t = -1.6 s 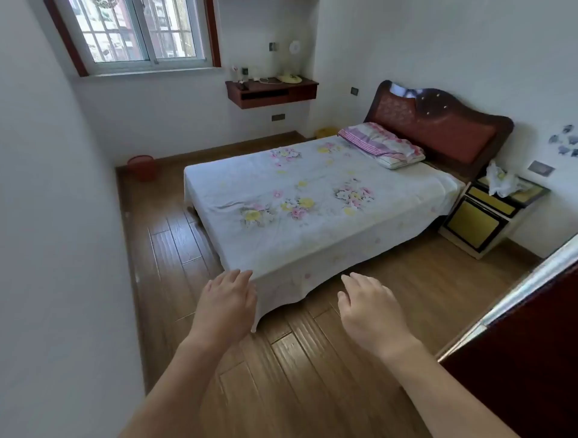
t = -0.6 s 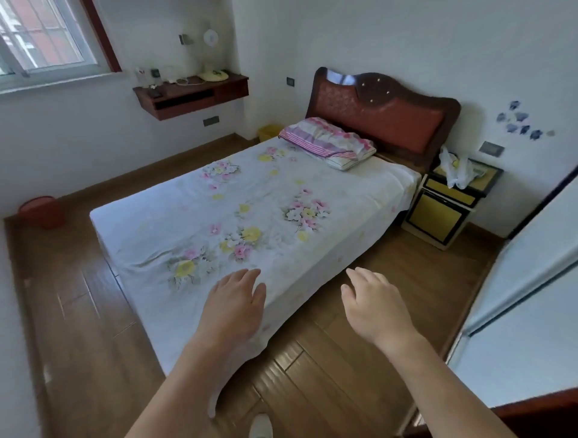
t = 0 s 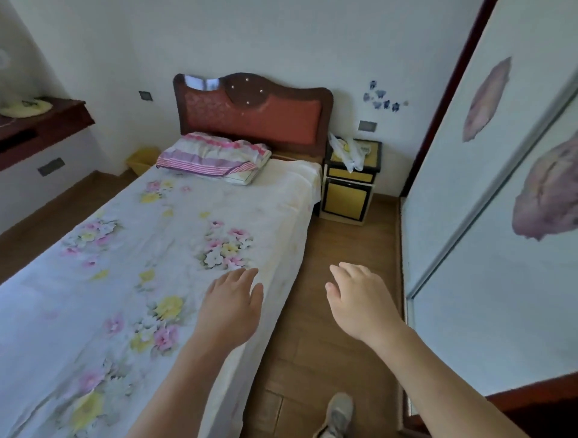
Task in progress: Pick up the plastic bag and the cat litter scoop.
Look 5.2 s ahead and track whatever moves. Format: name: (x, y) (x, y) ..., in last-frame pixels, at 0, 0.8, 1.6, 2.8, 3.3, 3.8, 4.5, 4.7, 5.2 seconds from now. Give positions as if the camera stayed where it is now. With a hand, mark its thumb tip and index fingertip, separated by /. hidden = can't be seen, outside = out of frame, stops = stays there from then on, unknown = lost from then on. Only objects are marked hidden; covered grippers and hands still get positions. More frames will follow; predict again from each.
translucent smiley-face plastic bag: (348, 153) (348, 153) (348, 153) (348, 153) (348, 153) (350, 152) (353, 140) (353, 128) (354, 104)
light blue cat litter scoop: (363, 149) (363, 149) (363, 149) (363, 149) (363, 149) (366, 150) (371, 139) (374, 131) (373, 102)
left hand: (258, 282)/(256, 266) (316, 150)/(314, 148) (345, 103)/(345, 107) (345, 137)/(341, 140) (345, 152)/(340, 149) (342, 152)/(341, 147) (344, 137)/(346, 135) (346, 126)/(347, 124) (343, 100)/(345, 96)
right hand: (329, 280)/(330, 263) (353, 154)/(353, 152) (370, 110)/(369, 113) (366, 137)/(367, 140) (366, 152)/(367, 155) (363, 155)/(365, 158) (370, 146)/(370, 148) (373, 138)/(373, 139) (371, 110)/(372, 111)

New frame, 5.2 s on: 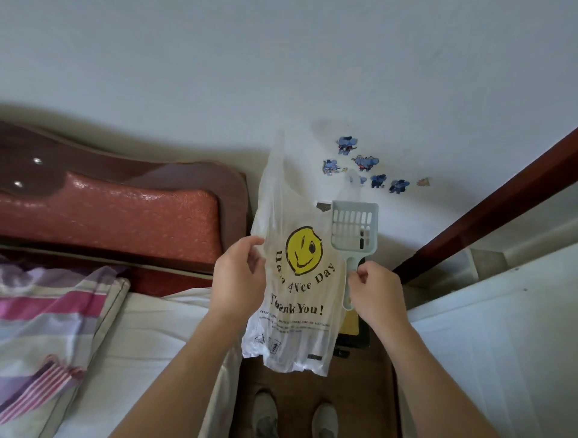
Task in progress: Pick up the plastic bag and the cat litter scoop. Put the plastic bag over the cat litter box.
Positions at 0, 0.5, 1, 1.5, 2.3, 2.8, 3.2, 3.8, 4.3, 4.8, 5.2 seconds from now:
translucent smiley-face plastic bag: (296, 275) (263, 312) outside hidden hidden hidden hidden hidden hidden hidden hidden
light blue cat litter scoop: (353, 241) (329, 238) (138, 326) outside hidden hidden hidden hidden hidden hidden hidden
left hand: (259, 257)/(262, 239) (197, 308)/(194, 279) outside unknown
right hand: (350, 272)/(353, 284) (331, 289)/(338, 305) (150, 435)/outside unknown

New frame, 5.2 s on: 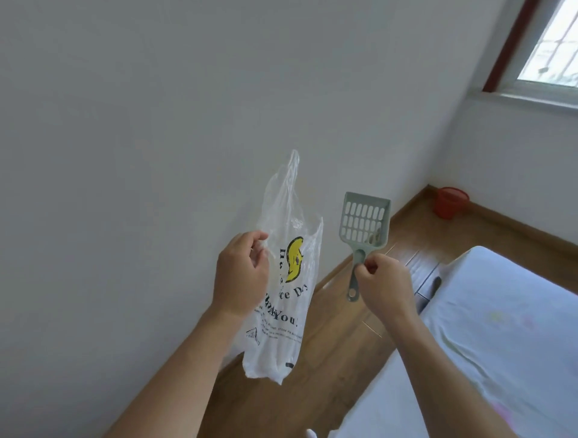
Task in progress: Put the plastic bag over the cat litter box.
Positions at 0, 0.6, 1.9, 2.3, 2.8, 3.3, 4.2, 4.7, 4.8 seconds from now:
translucent smiley-face plastic bag: (282, 280) (331, 186) (495, 112) (527, 98) outside outside outside outside outside
light blue cat litter scoop: (363, 234) (398, 170) (547, 107) outside outside outside outside outside outside
left hand: (261, 247)/(266, 234) (323, 162)/(329, 154) (491, 94)/(496, 89) (530, 83)/(535, 78) outside outside outside outside outside
right hand: (363, 265)/(358, 279) (391, 190)/(385, 195) (533, 121)/(528, 125) (569, 110)/(563, 113) outside outside outside outside outside

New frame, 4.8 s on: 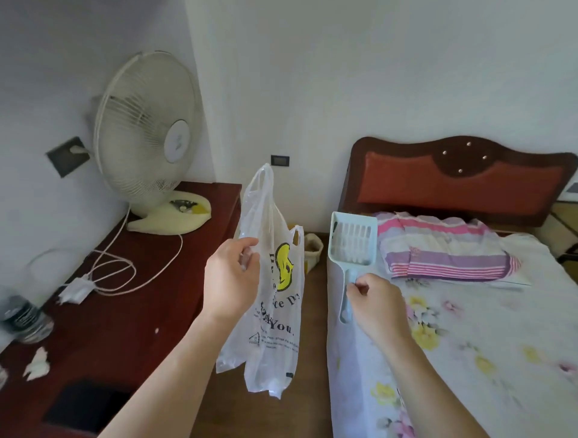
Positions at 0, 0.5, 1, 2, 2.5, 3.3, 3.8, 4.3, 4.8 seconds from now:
translucent smiley-face plastic bag: (270, 291) (302, 210) (311, 166) (291, 158) (285, 192) (272, 225) (267, 234) stops
light blue cat litter scoop: (351, 254) (341, 154) (339, 112) (314, 118) (303, 166) (289, 211) (284, 222) (284, 229) (284, 231)
left hand: (250, 252)/(255, 238) (277, 175)/(279, 168) (288, 141)/(289, 137) (280, 143)/(280, 140) (273, 183)/(274, 180) (259, 215)/(261, 211) (255, 226)/(256, 223) (256, 230)/(257, 226) (258, 229)/(260, 225)
right hand: (355, 282)/(358, 296) (344, 204)/(346, 211) (340, 159)/(342, 165) (317, 157)/(318, 161) (307, 192)/(308, 196) (291, 228)/(292, 229) (286, 238)/(286, 240) (287, 245)/(286, 246) (287, 237)/(287, 239)

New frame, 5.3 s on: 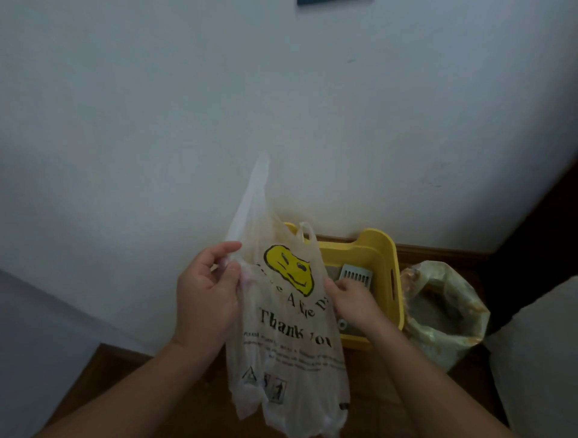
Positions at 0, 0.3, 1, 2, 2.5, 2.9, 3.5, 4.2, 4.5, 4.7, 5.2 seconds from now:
translucent smiley-face plastic bag: (282, 305) (288, 304) (281, 313) (370, 321) (383, 359) (379, 363) (374, 329) (371, 377) (376, 406) (379, 408) (366, 392)
left hand: (234, 260)/(242, 245) (237, 266)/(242, 249) (252, 284)/(256, 263) (338, 280)/(329, 246) (328, 296)/(347, 285) (333, 307)/(353, 297) (355, 317)/(376, 262) (353, 388)/(367, 335) (364, 426)/(373, 357) outside/(367, 354) (325, 419)/(353, 343)
right hand: (323, 276)/(322, 299) (335, 266)/(329, 273) (304, 257)/(303, 255) (366, 276)/(358, 270) (383, 312)/(383, 321) (381, 326)/(383, 331) (387, 370)/(358, 272) (382, 400)/(368, 314) outside/(367, 334) (383, 432)/(389, 329) (386, 425)/(370, 350)

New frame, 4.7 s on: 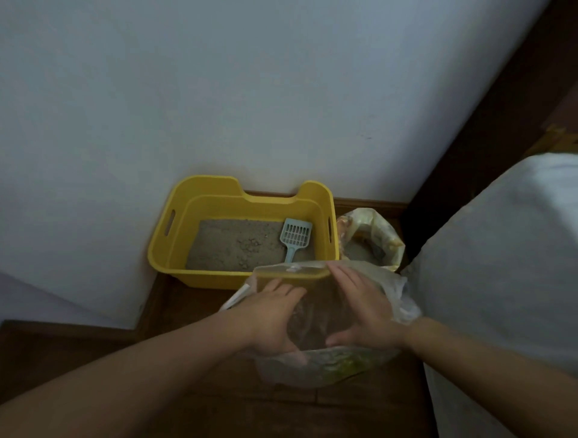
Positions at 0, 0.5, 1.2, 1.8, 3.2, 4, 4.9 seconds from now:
translucent smiley-face plastic bag: (318, 323) (307, 313) (295, 317) (279, 342) (270, 347) (264, 341) (269, 334)
left hand: (307, 354)/(308, 283) (271, 342)/(296, 276) (277, 349)/(283, 281) (240, 364)/(267, 300) (249, 365)/(247, 305) (222, 316)/(222, 324) (249, 364)/(257, 322)
right hand: (321, 341)/(327, 258) (324, 334)/(310, 277) (306, 346)/(296, 276) (305, 366)/(303, 306) (311, 364)/(299, 310) (290, 340)/(291, 334) (281, 338)/(264, 333)

